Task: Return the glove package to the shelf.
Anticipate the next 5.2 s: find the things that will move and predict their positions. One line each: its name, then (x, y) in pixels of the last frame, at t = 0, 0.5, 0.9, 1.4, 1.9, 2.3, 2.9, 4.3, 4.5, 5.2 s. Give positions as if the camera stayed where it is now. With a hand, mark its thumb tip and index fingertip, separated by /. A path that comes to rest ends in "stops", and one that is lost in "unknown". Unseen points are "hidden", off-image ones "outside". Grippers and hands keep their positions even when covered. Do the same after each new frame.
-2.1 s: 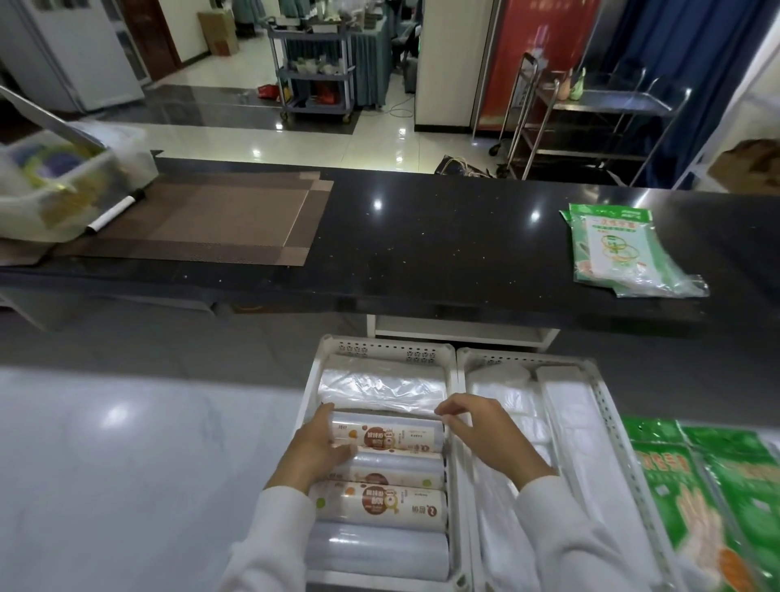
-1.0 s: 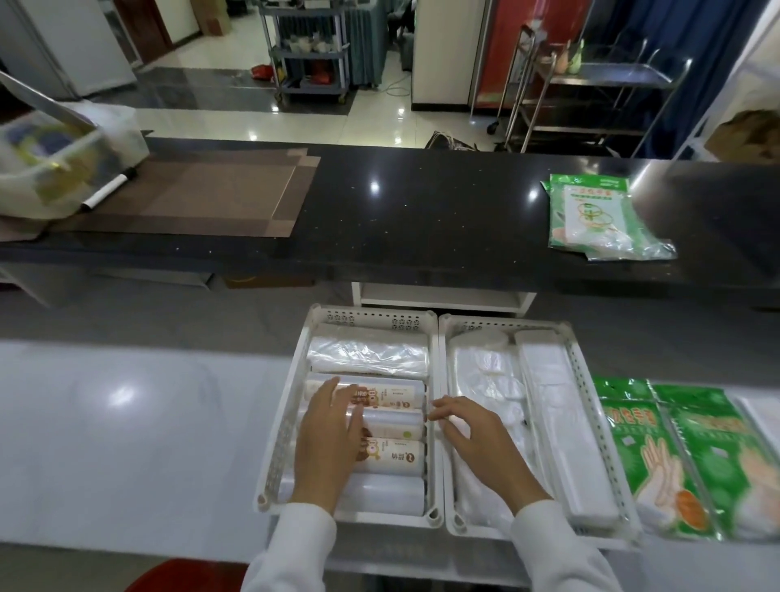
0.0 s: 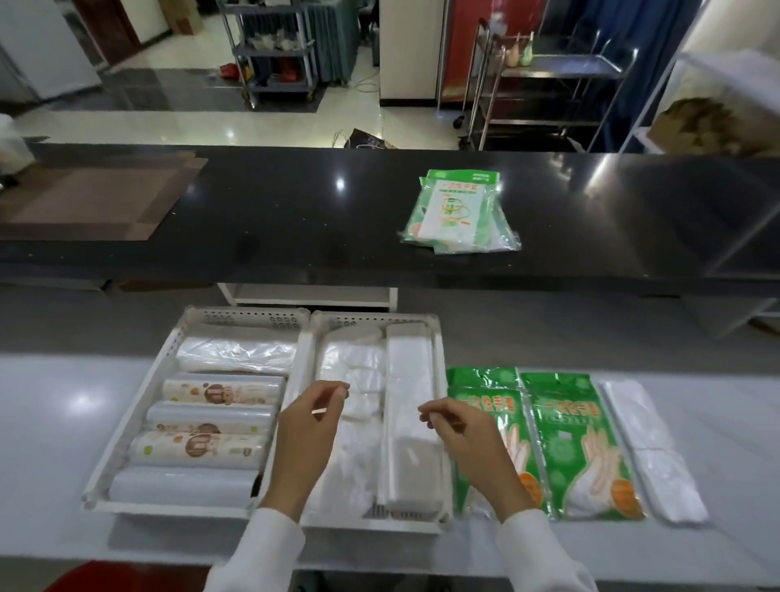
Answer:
green disposable glove package: (579, 443) (579, 443) (579, 443) (579, 443) (579, 443) (573, 445) (559, 419) (525, 442) (559, 442) outside
left hand: (340, 392)/(351, 389) (433, 436)/(446, 436) (501, 484)/(514, 482) (561, 460)/(570, 447) (578, 462)/(559, 437) (570, 451)/(555, 431) (543, 431)/(540, 411) (502, 443)/(496, 426) (535, 440)/(527, 428) outside
right hand: (437, 418)/(420, 412) (510, 460)/(498, 453) (597, 524)/(585, 518) (636, 477)/(627, 465) (617, 454)/(608, 438) (625, 450)/(615, 439) (606, 443)/(600, 424) (567, 444)/(561, 433) (604, 451)/(601, 440) outside

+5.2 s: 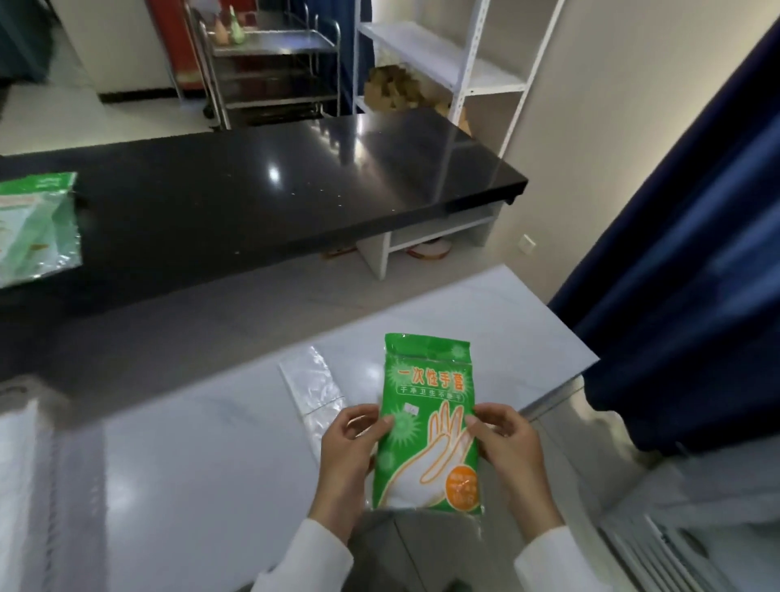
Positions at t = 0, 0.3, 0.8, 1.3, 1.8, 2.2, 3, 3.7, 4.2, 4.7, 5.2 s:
green disposable glove package: (427, 422) (545, 408) (647, 362) (662, 279) (646, 224) (586, 189) (469, 122) (380, 79) (334, 62) (330, 40) (355, 22)
left hand: (391, 424)/(380, 415) (522, 405)/(507, 396) (633, 349)/(618, 343) (651, 266)/(624, 269) (639, 218)/(618, 221) (582, 184)/(560, 193) (460, 121)/(457, 115) (372, 78)/(368, 75) (325, 59)/(320, 59) (320, 35)/(315, 34) (343, 18)/(341, 18)
right hand: (467, 424)/(473, 415) (590, 412)/(593, 410) (686, 374)/(688, 368) (696, 285)/(697, 280) (673, 224)/(676, 218) (606, 184)/(606, 179) (482, 117)/(481, 113) (390, 74)/(390, 68) (346, 57)/(344, 57) (343, 41)/(343, 39) (368, 24)/(369, 22)

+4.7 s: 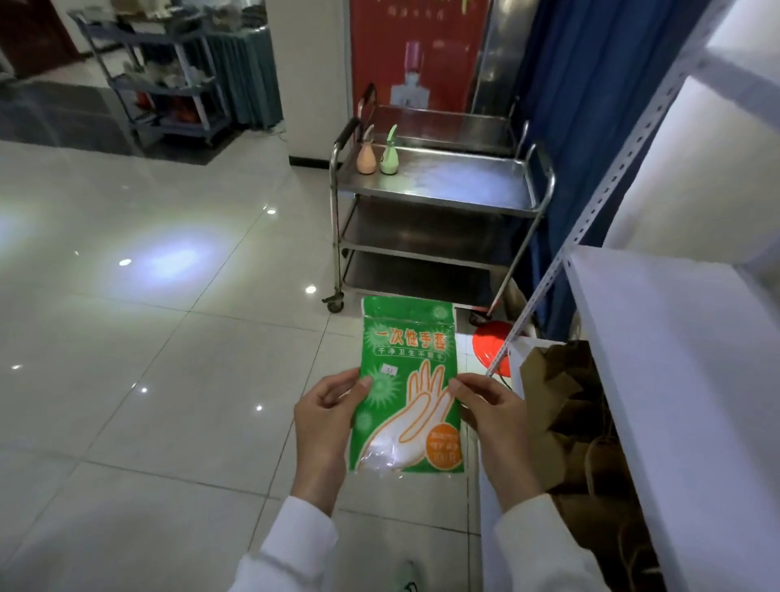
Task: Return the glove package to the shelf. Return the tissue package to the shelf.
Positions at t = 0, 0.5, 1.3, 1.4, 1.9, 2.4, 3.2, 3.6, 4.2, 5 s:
green disposable glove package: (408, 385) (526, 332) (763, 555) outside outside outside outside outside outside hidden
left hand: (369, 384)/(361, 373) (489, 317)/(485, 312) (694, 498)/(723, 486) (724, 525)/(754, 515) outside outside (746, 474)/(770, 469) (753, 486)/(769, 480) (748, 590)/outside unknown
right hand: (451, 389)/(456, 382) (567, 353)/(572, 347) outside outside outside outside outside outside outside unknown

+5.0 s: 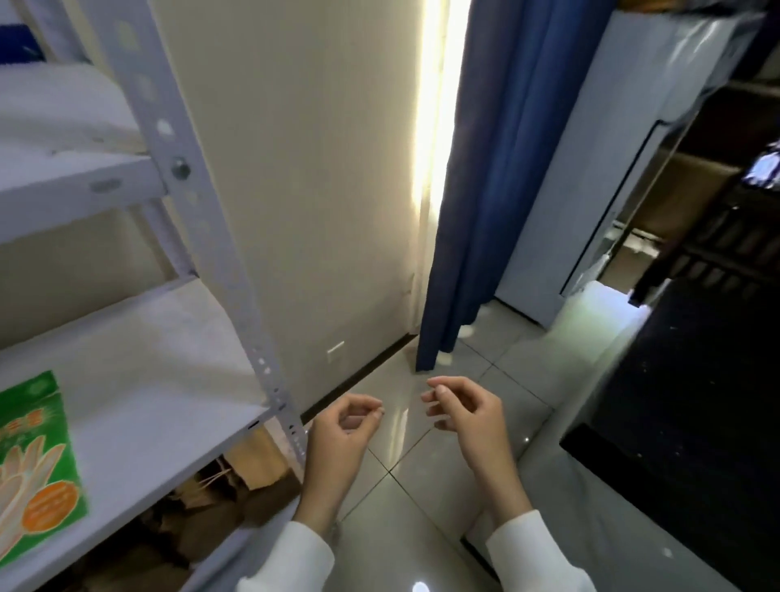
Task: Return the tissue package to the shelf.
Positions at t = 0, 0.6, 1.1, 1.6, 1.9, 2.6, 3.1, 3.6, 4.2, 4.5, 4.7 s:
left hand: (381, 414)/(382, 407) (464, 305)/(467, 300) (492, 246)/(495, 241) (567, 219)/(574, 212) (628, 195)/(632, 191) (733, 187)/(737, 182) outside outside outside outside outside
right hand: (442, 389)/(429, 384) (494, 293)/(484, 288) (530, 246)/(524, 243) (611, 227)/(606, 223) (669, 210)/(664, 205) (753, 203)/(749, 196) outside outside outside outside outside

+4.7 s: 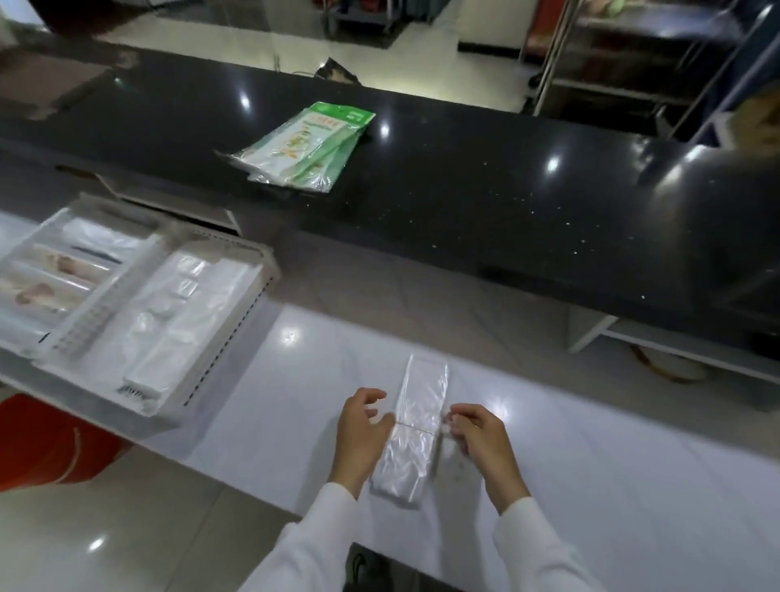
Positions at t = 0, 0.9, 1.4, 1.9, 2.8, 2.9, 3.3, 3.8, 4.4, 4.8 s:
banded white tissue package: (413, 428) (471, 447) (643, 591) outside outside outside outside outside outside outside
left hand: (390, 414)/(385, 395) (460, 438)/(450, 414) (646, 579)/(618, 529) outside outside outside outside outside outside outside
right hand: (455, 420)/(449, 413) (493, 440)/(495, 434) (680, 590)/(686, 579) outside outside outside outside outside outside outside

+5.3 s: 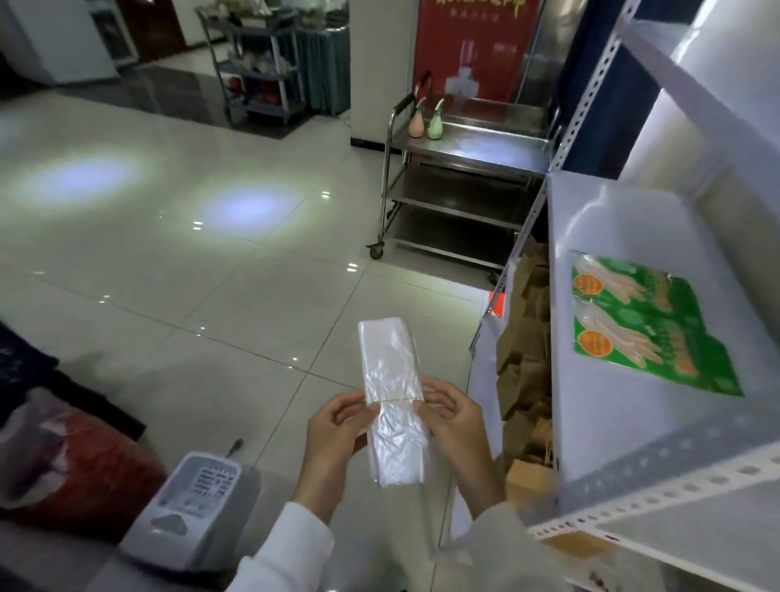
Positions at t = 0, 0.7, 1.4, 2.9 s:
banded white tissue package: (394, 402) (366, 251) (479, 195) (613, 231)
left hand: (378, 411)/(373, 398) (352, 258)/(350, 241) (464, 195)/(465, 189) (603, 225)/(603, 222)
right hand: (414, 406)/(419, 385) (382, 255)/(384, 242) (489, 203)/(499, 196) (609, 245)/(611, 241)

